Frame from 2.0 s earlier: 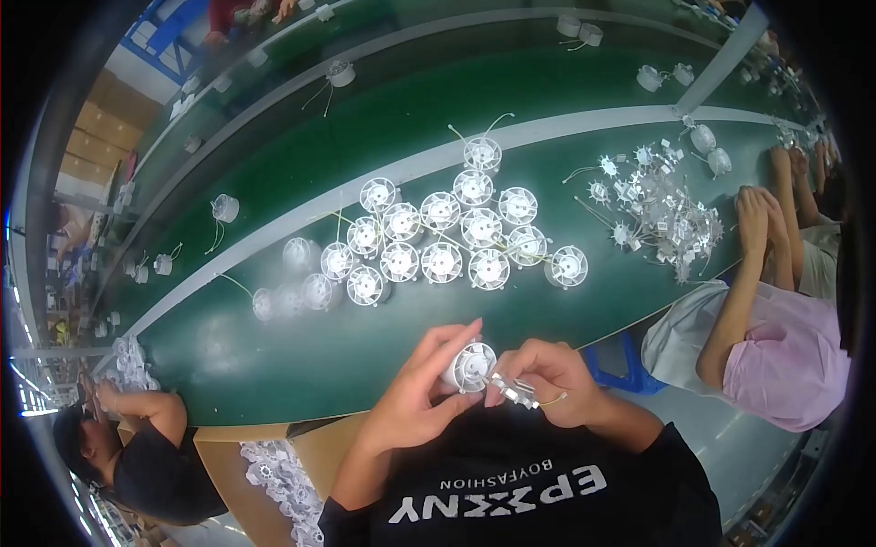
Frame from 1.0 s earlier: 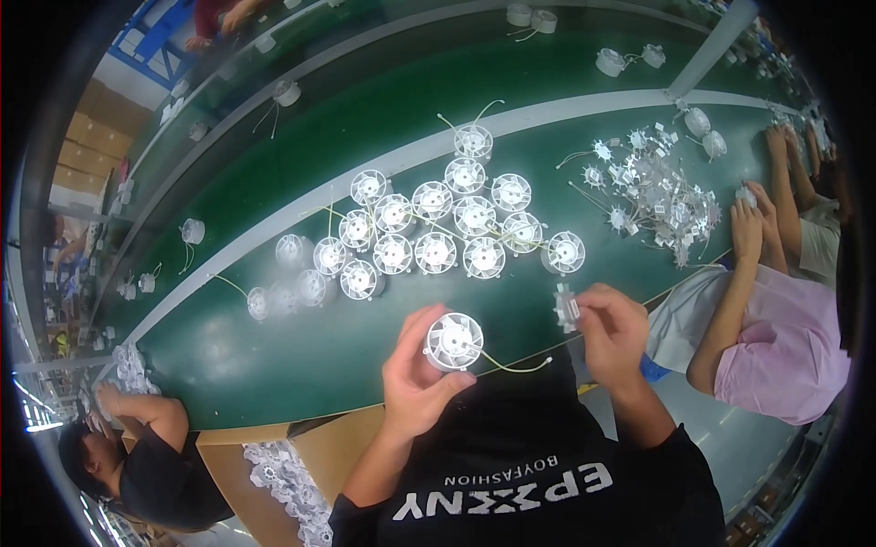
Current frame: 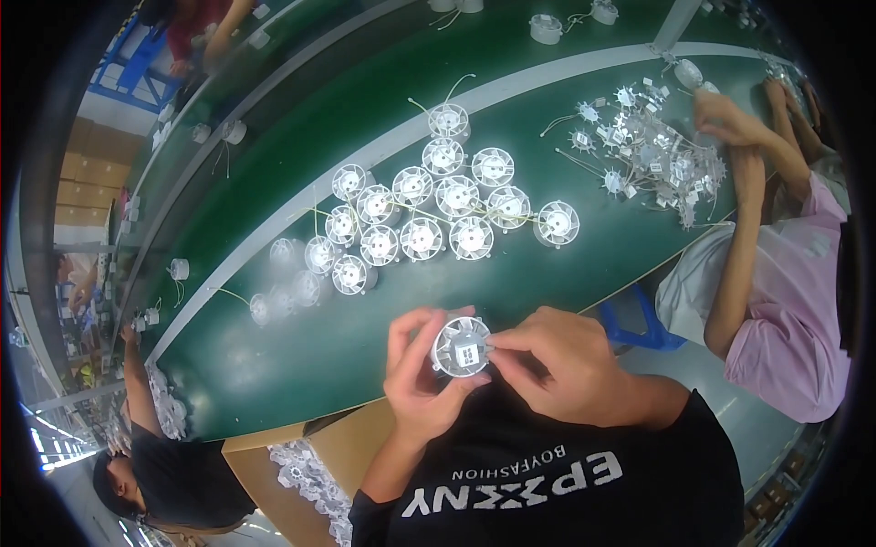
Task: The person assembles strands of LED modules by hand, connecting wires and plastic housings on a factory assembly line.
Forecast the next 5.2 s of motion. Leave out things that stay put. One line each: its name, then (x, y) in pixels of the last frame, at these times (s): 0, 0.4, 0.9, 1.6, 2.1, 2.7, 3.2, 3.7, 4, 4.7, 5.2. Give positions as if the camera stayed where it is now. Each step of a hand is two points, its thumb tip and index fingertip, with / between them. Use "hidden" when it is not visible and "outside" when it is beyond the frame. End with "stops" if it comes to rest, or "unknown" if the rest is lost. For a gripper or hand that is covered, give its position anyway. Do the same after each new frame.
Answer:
round white plastic housing with wire: (461, 346) (460, 349) (468, 347) (467, 342) (469, 337) (462, 338) (476, 340) (424, 315) (250, 181) (228, 195) (198, 217)
star-shaped LED module: (467, 350) (465, 357) (470, 355) (466, 357) (467, 351) (458, 348) (473, 347) (427, 320) (252, 183) hidden hidden
round white plastic housing with wire: hidden hidden hidden hidden hidden (310, 73) (310, 73) (310, 73) (310, 73) (310, 73) (399, 173)
left hand: (495, 374)/(448, 309) (489, 378)/(443, 325) (483, 384)/(447, 324) (455, 367)/(463, 317) (458, 360)/(456, 314) (444, 357)/(447, 310) (444, 346)/(456, 312) (397, 325)/(409, 291) (266, 196)/(247, 173) (250, 145)/(251, 117) (323, 221)/(336, 176)
right hand: (507, 353)/(502, 344) (512, 353)/(501, 350) (508, 347)/(499, 334) (488, 364)/(465, 324) (488, 356)/(467, 314) (504, 336)/(497, 330) (522, 328)/(512, 331) (510, 315)/(502, 312) (518, 300)/(504, 286) (503, 318)/(494, 302) (512, 310)/(496, 307)

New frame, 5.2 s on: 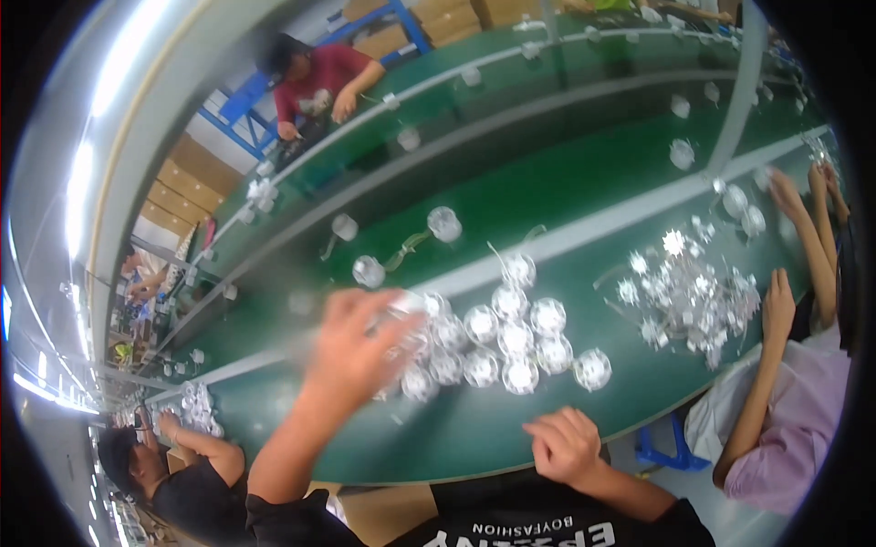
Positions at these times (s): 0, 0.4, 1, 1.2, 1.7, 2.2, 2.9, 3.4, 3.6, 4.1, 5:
round white plastic housing with wire: (466, 325) (520, 425) (514, 445) (501, 433) (501, 427) (501, 427) (501, 427) (501, 427) (501, 427) (513, 445) (505, 464)
star-shaped LED module: (627, 291) (627, 291) (627, 291) (627, 291) (634, 316) (516, 445) (519, 480) (524, 478) (524, 473) (536, 444) (509, 467)
left hand: (401, 341)/(417, 313) (508, 439)/(533, 411) (519, 465)/(527, 429) (514, 449)/(512, 416) (492, 463)/(495, 434) (515, 457)/(520, 425) (507, 464)/(521, 461) (514, 485)/(524, 459) (510, 480)/(516, 453) (526, 466)/(507, 419) (517, 496)/(496, 438)
right hand: (542, 432)/(529, 429) (540, 450)/(549, 408) (554, 450)/(544, 431) (635, 356)/(636, 340) (658, 297)/(649, 273) (581, 429)/(569, 404) (544, 480)/(529, 465) (550, 476)/(542, 470) (550, 472)/(542, 468) (559, 449)/(554, 441) (542, 470)/(532, 464)

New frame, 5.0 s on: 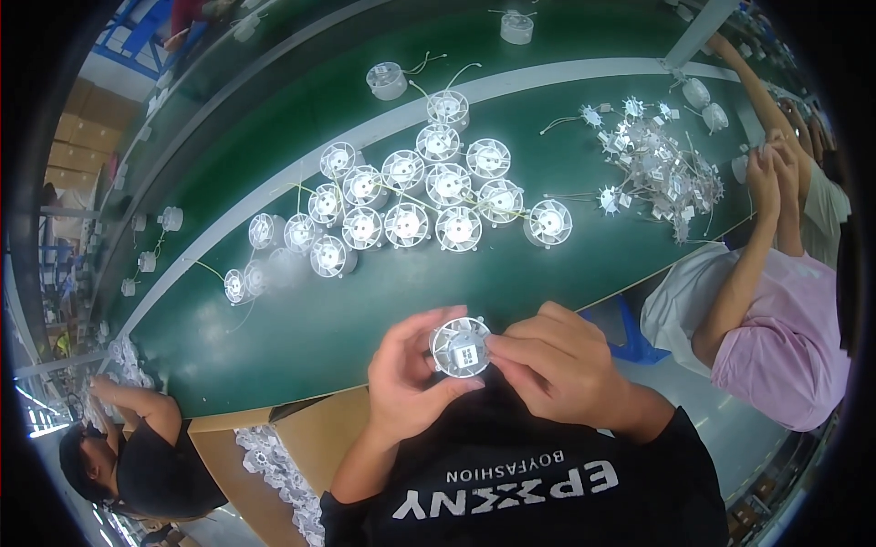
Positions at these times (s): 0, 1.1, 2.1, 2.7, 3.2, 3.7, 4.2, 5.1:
round white plastic housing with wire: (460, 346) (468, 343) (469, 326) (466, 326) (464, 330) (458, 329) (470, 341) (464, 329)
star-shaped LED module: (465, 350) (468, 352) (472, 331) (469, 330) (470, 329) (460, 330) (475, 349) (470, 335)
left hand: (479, 389)/(442, 312) (454, 366)/(464, 315) (455, 333)/(461, 292) (454, 340)/(462, 304) (454, 335)/(462, 304) (451, 337)/(456, 305) (465, 357)/(470, 312) (459, 336)/(465, 299)
right hand: (507, 352)/(496, 343) (493, 361)/(471, 307) (492, 342)/(467, 297) (485, 346)/(468, 297) (484, 337)/(464, 298) (477, 335)/(461, 293) (491, 349)/(470, 306) (484, 340)/(466, 296)

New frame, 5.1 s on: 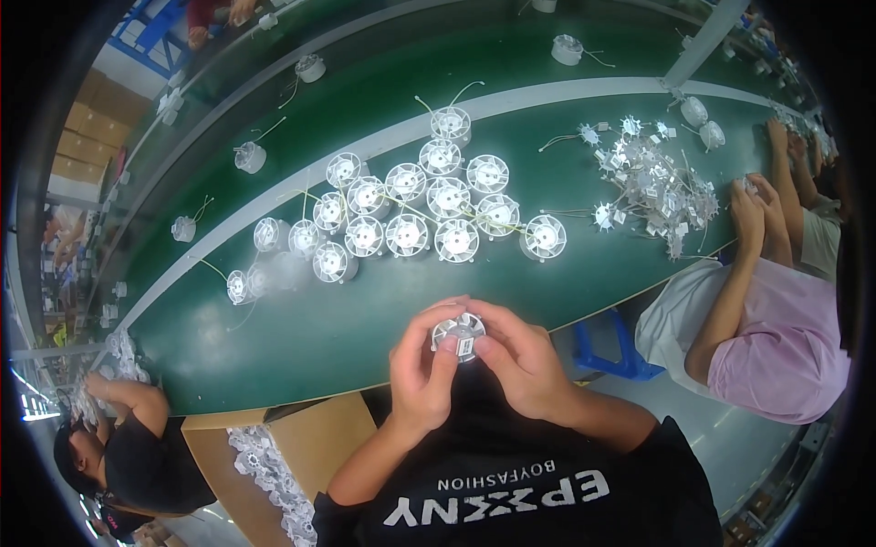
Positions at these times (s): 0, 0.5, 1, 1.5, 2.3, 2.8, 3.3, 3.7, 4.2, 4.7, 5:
round white plastic housing with wire: (458, 336) (460, 338) (456, 325) (457, 322) (458, 324) (461, 325) (460, 328) (460, 327) (457, 317) stops
star-shaped LED module: (464, 343) (462, 344) (456, 332) (460, 326) (459, 328) (464, 330) (465, 334) (464, 332) (462, 322) stops
left hand: (453, 343)/(460, 308) (453, 346)/(462, 313) (447, 335)/(450, 302) (448, 328)/(451, 300) (450, 331)/(454, 301) (452, 331)/(454, 301) (455, 333)/(455, 304) (453, 329)/(455, 301) (455, 333)/(449, 294) (449, 327)/(450, 293) (445, 323)/(449, 294)
right hand: (478, 348)/(462, 305) (478, 344)/(462, 307) (477, 328)/(456, 298) (477, 324)/(458, 302) (476, 325)/(460, 303) (480, 325)/(463, 305) (478, 328)/(461, 306) (478, 326)/(460, 306) (475, 318)/(459, 298) unknown

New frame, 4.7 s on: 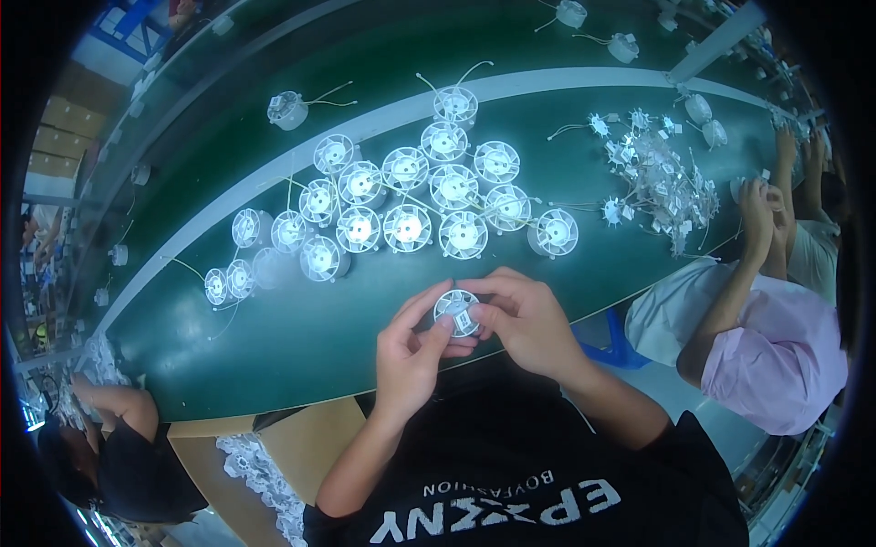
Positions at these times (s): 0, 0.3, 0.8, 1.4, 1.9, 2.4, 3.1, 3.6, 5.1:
round white plastic housing with wire: (457, 313) (456, 309) (450, 310) (469, 299) (451, 308) (460, 311) (462, 313) (458, 313) (460, 321)
star-shaped LED module: (461, 319) (457, 315) (453, 315) (473, 301) (454, 313) (463, 316) (465, 316) (460, 316) (463, 325)
left hand: (451, 323)/(449, 286) (446, 319)/(449, 287) (446, 319)/(448, 287) (462, 314)/(459, 277) (449, 322)/(446, 289) (450, 325)/(448, 291) (455, 322)/(457, 290) (460, 332)/(452, 291) (472, 340)/(455, 283)

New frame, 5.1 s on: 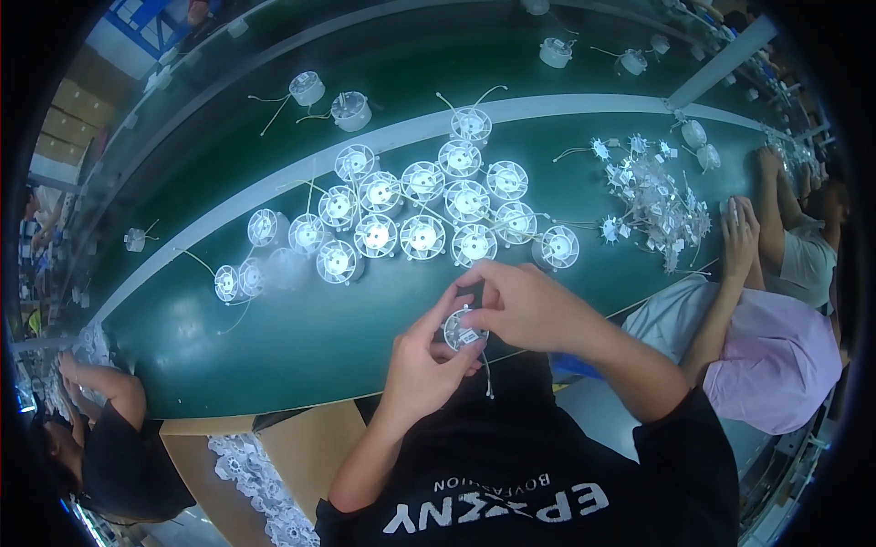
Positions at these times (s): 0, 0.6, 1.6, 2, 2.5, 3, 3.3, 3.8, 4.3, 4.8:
round white plastic housing with wire: (465, 330) (472, 325) (483, 327) (485, 329) (486, 328) (485, 328) (486, 327) (486, 330) (492, 328) (474, 310)
star-shaped LED module: (468, 334) (473, 329) (489, 338) (493, 340) (490, 332) (491, 331) (489, 330) hidden hidden hidden
left hand: (476, 349)/(462, 294) (486, 341)/(474, 294) (484, 345)/(474, 298) (486, 350)/(474, 301) (477, 342)/(480, 321) (486, 338)/(491, 310) (486, 331)/(487, 297) (482, 341)/(482, 305) (478, 334)/(485, 300) (474, 310)/(466, 276)
right hand: (473, 317)/(469, 297) (473, 324)/(475, 305) (477, 332)/(483, 320) (488, 333)/(493, 317) (499, 335)/(502, 318) (497, 336)/(500, 324) (493, 334)/(497, 326) (494, 337)/(488, 331) (492, 329)/(486, 324) (495, 296)/(492, 285)

